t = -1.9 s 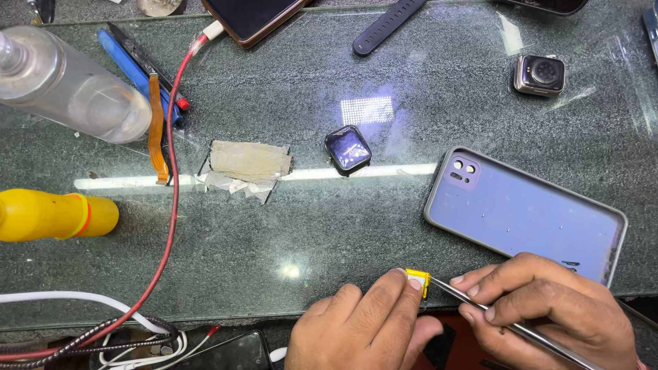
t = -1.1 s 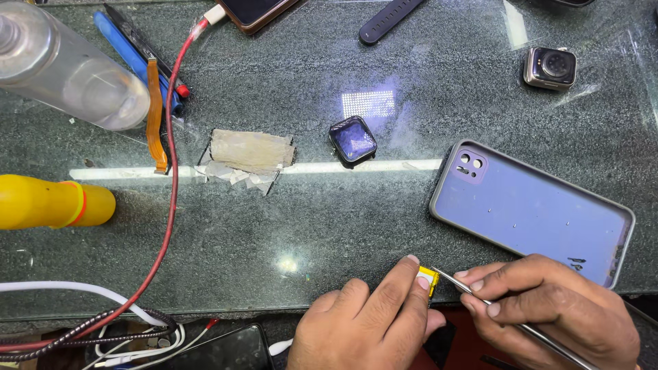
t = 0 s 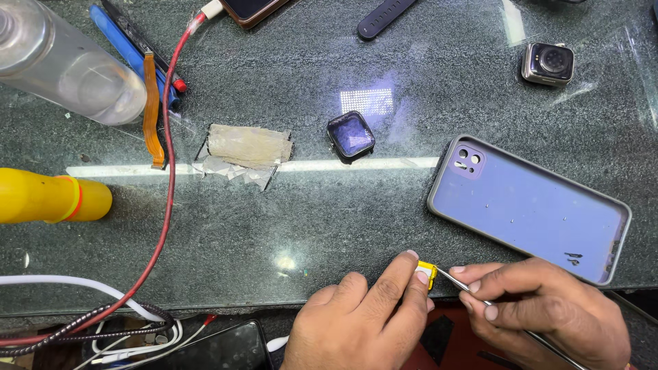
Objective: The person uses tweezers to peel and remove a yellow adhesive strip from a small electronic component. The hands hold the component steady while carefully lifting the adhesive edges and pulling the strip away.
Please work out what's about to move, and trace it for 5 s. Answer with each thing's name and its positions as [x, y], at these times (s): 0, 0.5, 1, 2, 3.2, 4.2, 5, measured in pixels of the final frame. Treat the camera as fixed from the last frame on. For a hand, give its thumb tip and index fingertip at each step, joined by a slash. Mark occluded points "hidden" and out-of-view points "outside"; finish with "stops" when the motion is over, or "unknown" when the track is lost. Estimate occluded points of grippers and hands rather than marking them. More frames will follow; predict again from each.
metal tweezers: [513, 320] [509, 319] [523, 315] [520, 322] [509, 323] [493, 327] [500, 323]
right hand: [474, 316]/[486, 302] [462, 306]/[479, 304] [476, 291]/[504, 300] [477, 302]/[502, 308] [466, 305]/[490, 313] [453, 317]/[469, 313] [460, 308]/[480, 311]

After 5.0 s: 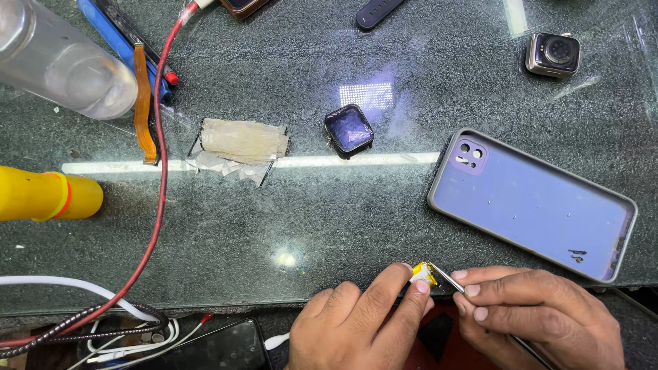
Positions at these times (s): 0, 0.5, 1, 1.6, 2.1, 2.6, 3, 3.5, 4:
small battery wrapped in yellow tape: [422, 275] [422, 276] [429, 284] [428, 297] [432, 301] [436, 307] [437, 310] [431, 321] [417, 303]
metal tweezers: [500, 324] [504, 323] [525, 329] [533, 340] [539, 341] [542, 341] [545, 335] [558, 340] [537, 347]
left hand: [424, 300]/[416, 281] [420, 304]/[418, 283] [431, 308]/[414, 264] [439, 314]/[418, 276] [430, 301]/[420, 277] [430, 307]/[424, 283] [431, 311]/[424, 284] [428, 331]/[416, 295] [424, 319]/[407, 277]
right hand: [458, 309]/[479, 312] [462, 306]/[485, 307] [477, 317]/[505, 318] [480, 324]/[509, 327] [483, 321]/[509, 324] [484, 320]/[514, 328] [491, 327]/[517, 329] [501, 334]/[534, 337] [484, 328]/[511, 334]

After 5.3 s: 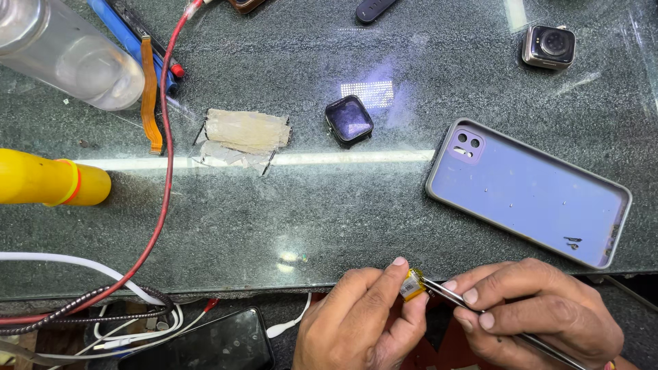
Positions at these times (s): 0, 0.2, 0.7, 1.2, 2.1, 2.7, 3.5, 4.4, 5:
small battery wrapped in yellow tape: [412, 285] [412, 285] [413, 285] [428, 298] [433, 297] stops
metal tweezers: [510, 329] [511, 328] [518, 330] [564, 322] [527, 330] [523, 331] [526, 331] [527, 329] [531, 314]
left hand: [419, 299]/[403, 263] [421, 303]/[403, 263] [421, 303]/[404, 261] [414, 304]/[443, 302] [419, 297]/[447, 319] [423, 302]/[446, 307] [421, 305]/[441, 305] [424, 304]/[442, 300] [428, 306]/[435, 299]
right hand: [456, 308]/[489, 314] [460, 309]/[489, 315] [468, 308]/[495, 315] [511, 315]/[544, 317] [502, 323]/[506, 322] [504, 320]/[500, 322] [519, 316]/[502, 325] [473, 307]/[503, 310] [474, 304]/[481, 295]

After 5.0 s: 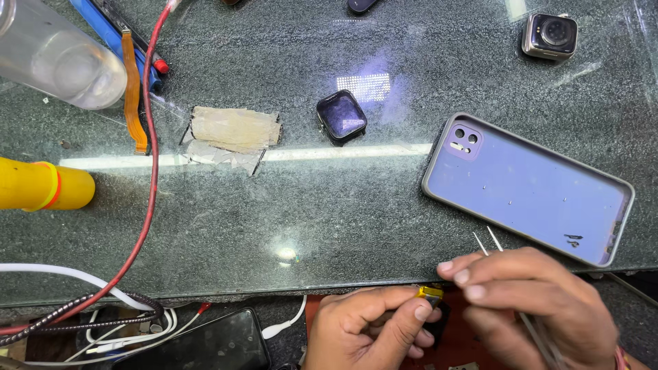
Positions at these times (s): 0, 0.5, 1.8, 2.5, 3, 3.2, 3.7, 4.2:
small battery wrapped in yellow tape: [430, 296] [426, 307] [436, 328] [442, 333] [443, 328] [446, 327] [444, 324] [450, 329]
metal tweezers: [526, 313] [508, 307] [507, 319] [505, 320] [520, 316] stops
left hand: [422, 304]/[430, 297] [433, 328]/[429, 306] [454, 362]/[429, 319] [463, 366]/[435, 322] [450, 346]/[437, 318] [445, 340]/[432, 320] [448, 343]/[434, 321] [445, 344]/[437, 322]
right hand: [469, 303]/[475, 294] [438, 324]/[440, 287] [434, 331]/[438, 301] [438, 325]/[447, 308] [462, 331]/[460, 318] [465, 331]/[458, 320] [455, 337]/[456, 319] [465, 328]/[465, 327]

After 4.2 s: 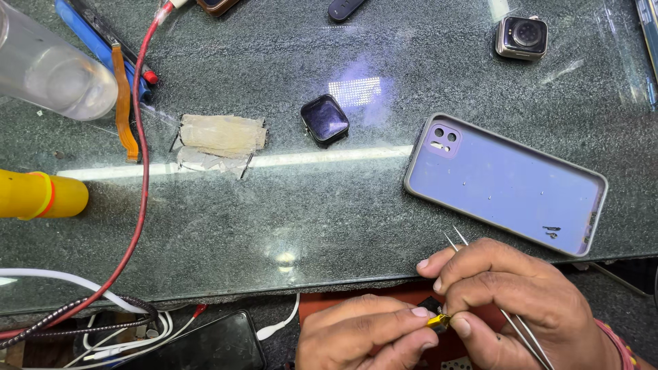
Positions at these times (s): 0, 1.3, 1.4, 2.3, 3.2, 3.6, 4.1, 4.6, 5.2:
small battery wrapped in yellow tape: [437, 322] [425, 320] [422, 315] [409, 291] [405, 286] stops
metal tweezers: [502, 307] [513, 304] [535, 300] [484, 326] [476, 325] [473, 322] [472, 322] [470, 326] [477, 322]
left hand: [433, 336]/[424, 315] [433, 355]/[415, 299] [432, 346]/[414, 293] [417, 313]/[402, 270] [412, 303]/[396, 267] [412, 302]/[395, 271] [413, 301]/[394, 276] stops
right hand: [450, 320]/[451, 319] [461, 310]/[451, 302] [511, 290]/[471, 291] [447, 318]/[469, 317] [448, 326]/[459, 316] [445, 325]/[452, 315] [439, 325]/[451, 310] [434, 324]/[445, 311] [442, 326]/[454, 312]

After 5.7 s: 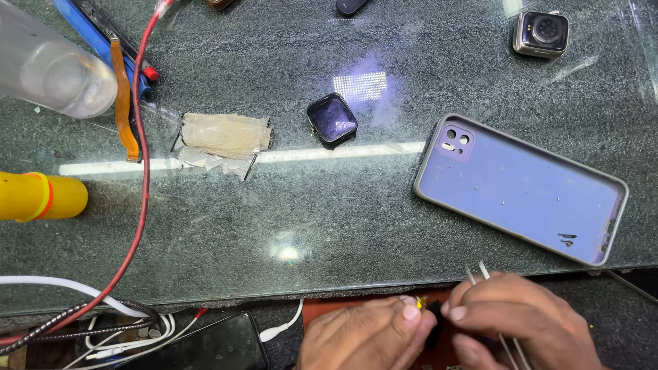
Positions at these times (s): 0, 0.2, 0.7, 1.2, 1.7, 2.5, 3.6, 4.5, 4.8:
small battery wrapped in yellow tape: [419, 305] [429, 313] [435, 312] [438, 314] [433, 316] [425, 313] [365, 301] [426, 313] [429, 313]
metal tweezers: [505, 335] [501, 337] [500, 339] [498, 335] [497, 333] [499, 331] hidden [495, 341] [493, 341]
left hand: [433, 316]/[415, 306] [425, 329]/[427, 319] [437, 335]/[444, 323] [439, 337]/[442, 324] [435, 328]/[423, 316] [429, 329]/[414, 312] [367, 313]/[353, 302] [434, 322]/[415, 321] [432, 325]/[416, 322]
right hand: [455, 329]/[464, 315] [441, 319]/[449, 307] [442, 315]/[450, 313] [447, 313]/[456, 311] [450, 321]/[456, 315] [445, 314]/[448, 305] outside/[507, 357] [436, 314]/[440, 305] [443, 310]/[453, 308]

